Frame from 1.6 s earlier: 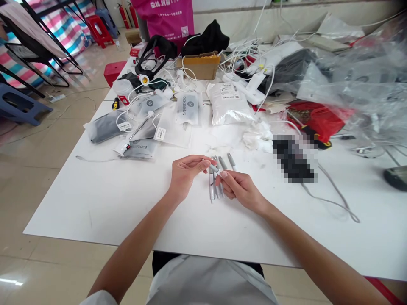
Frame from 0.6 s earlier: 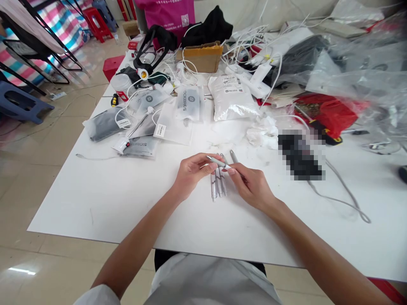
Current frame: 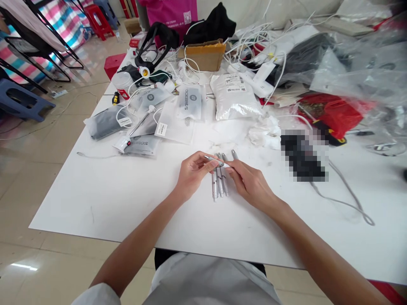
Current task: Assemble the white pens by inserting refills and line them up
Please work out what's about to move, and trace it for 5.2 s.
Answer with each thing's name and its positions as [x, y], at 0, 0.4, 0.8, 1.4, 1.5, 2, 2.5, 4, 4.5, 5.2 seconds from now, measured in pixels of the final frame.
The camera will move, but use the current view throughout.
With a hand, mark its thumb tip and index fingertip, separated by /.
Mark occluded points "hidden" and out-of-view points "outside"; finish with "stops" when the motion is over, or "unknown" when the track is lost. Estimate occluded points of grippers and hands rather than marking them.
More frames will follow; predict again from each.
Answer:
white pen with grey grip: [220, 163] [221, 163] [215, 155] [216, 155] [217, 157] [217, 166] [217, 167] [218, 163] stops
left hand: [220, 161]/[217, 163] [216, 156]/[210, 162] [204, 148]/[202, 154] [202, 147]/[199, 151] [205, 149]/[202, 152] [221, 168]/[220, 163] [217, 167]/[220, 163] [213, 165]/[216, 159] [213, 165]/[220, 161] [214, 161]/[212, 159]
right hand: [230, 171]/[222, 169] [231, 168]/[230, 166] [236, 165]/[227, 160] [235, 164]/[230, 160] [234, 165]/[229, 161] [227, 170]/[222, 166] [225, 170]/[218, 167] [228, 169]/[219, 162] [224, 169]/[218, 162] [226, 168]/[220, 160]

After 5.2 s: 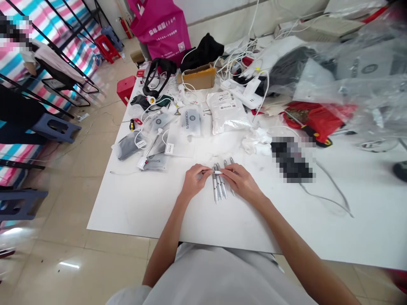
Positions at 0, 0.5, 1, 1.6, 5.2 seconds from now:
white pen with grey grip: [216, 172] [217, 172] [217, 172] [217, 171] [239, 171]
left hand: [212, 172]/[212, 170] [211, 171]/[209, 162] [208, 169]/[207, 168] [210, 171]/[208, 167] [174, 237]/[171, 236]
right hand: [224, 176]/[218, 171] [225, 175]/[218, 170] [225, 174]/[221, 170] [226, 174]/[221, 170] [216, 189]/[223, 186]

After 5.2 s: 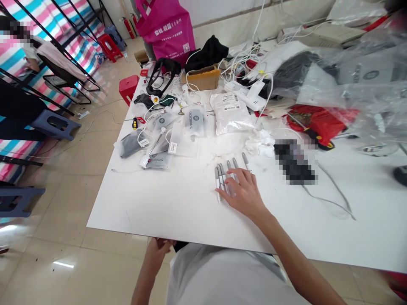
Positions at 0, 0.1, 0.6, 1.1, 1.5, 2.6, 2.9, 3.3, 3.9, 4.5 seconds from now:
white pen with grey grip: [236, 167] [236, 167] [238, 171] [239, 174] [237, 168] [241, 172] [241, 175] [276, 177] [271, 181] [227, 177]
white pen with grey grip: [218, 183] [215, 183] [213, 180] [208, 180] [219, 182] [220, 182] stops
white pen with grey grip: [224, 174] [222, 173] [222, 173] [221, 171] [231, 180] stops
white pen with grey grip: [230, 168] [229, 168] [231, 171] [230, 169] [231, 171] [235, 180] stops
left hand: [176, 237]/[172, 235] [177, 243]/[176, 250] [198, 189]/[198, 186] [199, 188]/[200, 185] [197, 188]/[199, 188] [217, 172]/[218, 168] [222, 177]/[224, 172] [217, 176]/[220, 172] [218, 176]/[219, 171] [221, 178]/[227, 174]
right hand: [219, 189]/[227, 186] [214, 188]/[223, 187] [211, 187]/[217, 187] [211, 186]/[215, 189] [237, 174]/[238, 170] [244, 183]/[243, 180] [244, 186]/[242, 182] [276, 180]/[281, 172] [271, 180]/[274, 175] [231, 181]/[227, 178]

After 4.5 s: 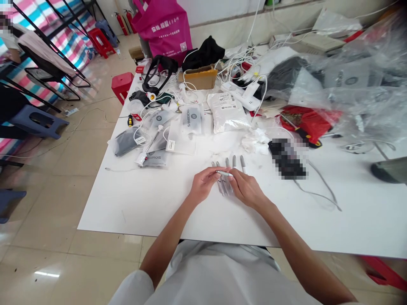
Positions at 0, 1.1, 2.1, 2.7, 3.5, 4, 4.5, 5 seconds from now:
white pen with grey grip: [226, 174] [223, 164] [223, 167] [224, 167] [223, 166] [225, 166] [224, 162] [225, 160]
left hand: [221, 174]/[226, 170] [220, 162]/[218, 164] [222, 167]/[219, 156] [225, 166]/[221, 169] [220, 166]/[223, 168] [222, 168]/[225, 167] [218, 165]/[219, 164] [214, 163]/[216, 162]
right hand: [229, 177]/[224, 175] [228, 169]/[226, 167] [224, 171]/[222, 172] [231, 169]/[229, 167] [229, 170]/[223, 164] [230, 169]/[226, 165] [235, 165]/[231, 163] [238, 163]/[235, 159]

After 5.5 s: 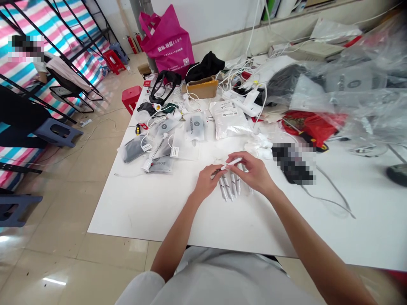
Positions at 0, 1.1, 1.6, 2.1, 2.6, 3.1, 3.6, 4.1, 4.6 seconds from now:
white pen with grey grip: [228, 165] [215, 156] [212, 156] [214, 157] [216, 157] [217, 151] [219, 151] [269, 168] [273, 171]
left hand: [226, 172]/[227, 169] [219, 164]/[219, 164] [219, 165]/[219, 164] [220, 167]/[220, 166] [220, 168]/[220, 167] [213, 163]/[222, 165] [217, 165]/[217, 162] [233, 185]/[232, 172] [186, 206]/[189, 206]
right hand: [228, 166]/[229, 158] [211, 158]/[218, 151] [211, 158]/[207, 149] [209, 162]/[212, 159] [204, 161]/[213, 158] [211, 153]/[211, 149] [211, 156]/[222, 152] [298, 156]/[279, 165] [315, 163]/[297, 175]

